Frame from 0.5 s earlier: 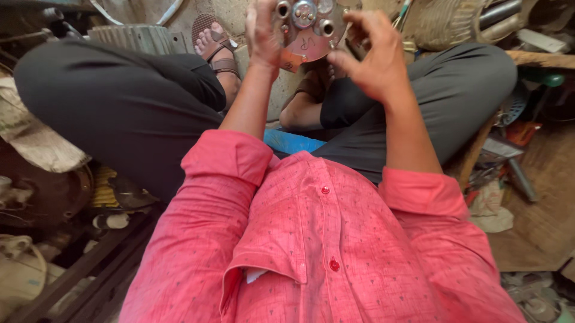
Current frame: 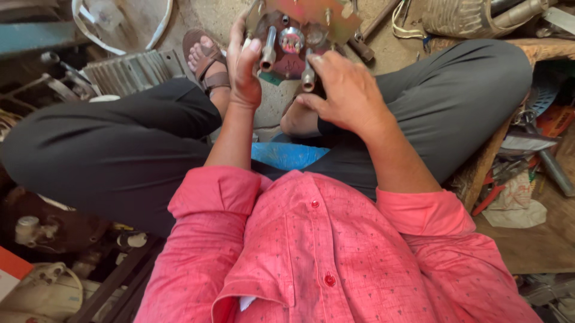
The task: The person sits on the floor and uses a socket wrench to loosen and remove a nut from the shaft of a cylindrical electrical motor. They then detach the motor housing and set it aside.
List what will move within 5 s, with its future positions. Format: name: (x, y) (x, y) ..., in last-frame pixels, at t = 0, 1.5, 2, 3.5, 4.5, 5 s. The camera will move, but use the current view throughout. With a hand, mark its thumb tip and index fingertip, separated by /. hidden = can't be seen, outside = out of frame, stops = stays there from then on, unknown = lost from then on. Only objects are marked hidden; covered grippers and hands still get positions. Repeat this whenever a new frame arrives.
cylindrical electric motor with green metal mounting plate: (292, 31) outside outside outside outside outside
left hand: (252, 48)/(251, 10) outside outside (355, 5)/outside outside outside
right hand: (300, 100)/(310, 57) (359, 11)/outside outside outside unknown

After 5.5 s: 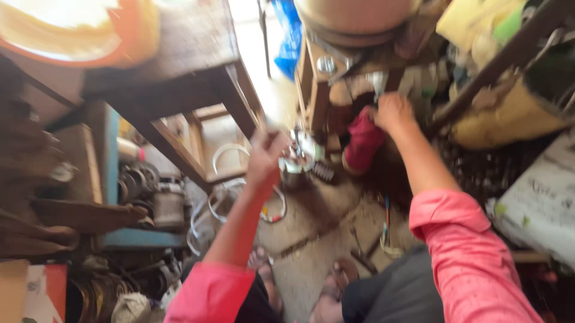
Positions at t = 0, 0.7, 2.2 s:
left hand: (283, 140)/(282, 135) (325, 175)/(320, 170) (337, 183)/(329, 178)

